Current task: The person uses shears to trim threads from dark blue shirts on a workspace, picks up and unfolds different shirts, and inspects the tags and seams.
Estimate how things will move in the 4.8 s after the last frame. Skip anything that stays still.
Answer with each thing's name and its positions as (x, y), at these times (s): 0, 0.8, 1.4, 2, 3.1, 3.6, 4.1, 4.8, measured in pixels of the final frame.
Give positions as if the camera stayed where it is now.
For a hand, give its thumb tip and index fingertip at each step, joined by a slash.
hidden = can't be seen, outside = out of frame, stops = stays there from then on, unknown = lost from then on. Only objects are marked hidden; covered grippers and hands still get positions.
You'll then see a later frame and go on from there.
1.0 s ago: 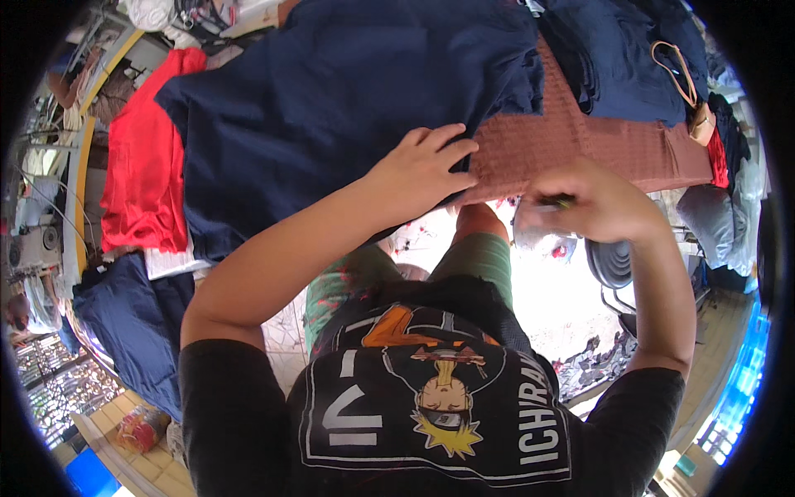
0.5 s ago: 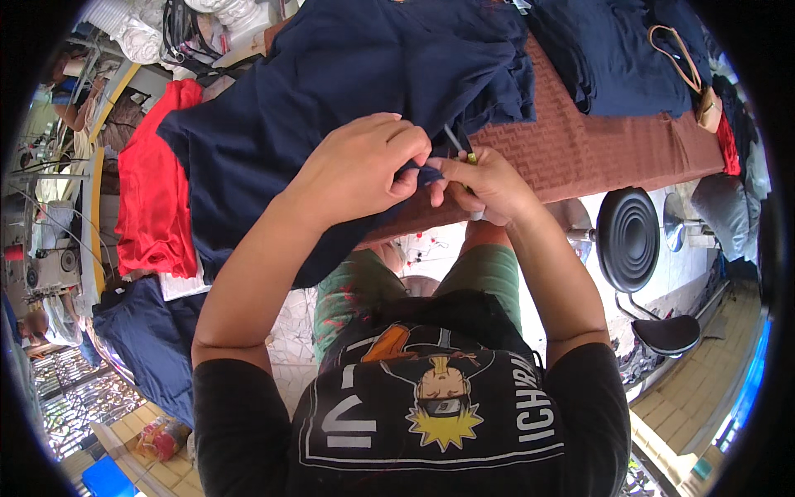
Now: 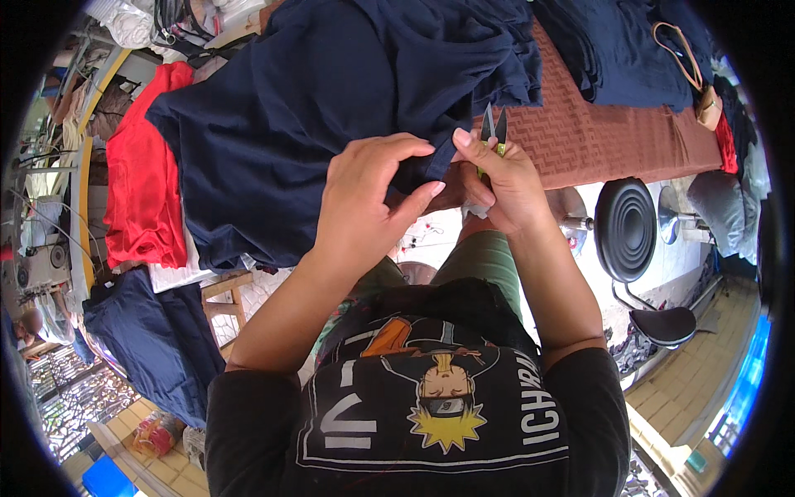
green-handled thread snips: (493, 144) (471, 162) (465, 170) (466, 189) (481, 146) (459, 155) (488, 129) (473, 169)
left hand: (427, 182)/(425, 148) (422, 187)/(427, 156) (422, 184)/(427, 148) (418, 176)/(426, 150) (416, 171)/(424, 161) (419, 167)/(425, 166) (417, 169)/(423, 167) (412, 156)/(426, 163)
right hand: (461, 131)/(460, 160) (436, 162)/(440, 148) (448, 178)/(451, 154) (452, 177)/(432, 157) (471, 167)/(456, 132) (463, 166)/(446, 147) (476, 152)/(464, 120) (466, 182)/(460, 150)

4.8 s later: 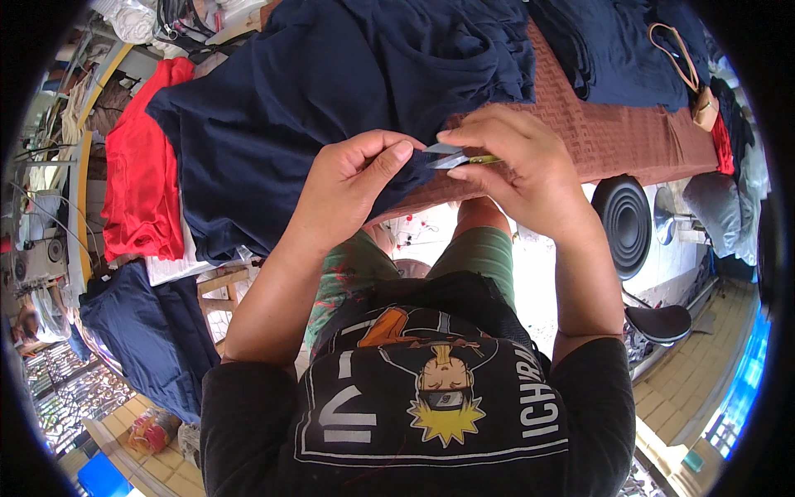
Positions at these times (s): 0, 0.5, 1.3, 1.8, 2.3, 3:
dark blue shirt: (333, 112) (333, 108) (329, 106) (321, 84) (321, 90) outside
green-handled thread snips: (467, 159) (480, 159) (466, 167) (517, 141) (596, 69) hidden
left hand: (408, 147)/(422, 154) (432, 180)/(425, 157) (417, 176)/(415, 142) (460, 106)/(455, 74) (518, 58)/(504, 35) unknown
right hand: (460, 172)/(454, 141) (444, 168)/(440, 146) (452, 177)/(452, 142) (490, 143)/(501, 123) (592, 21)/(564, 37) unknown

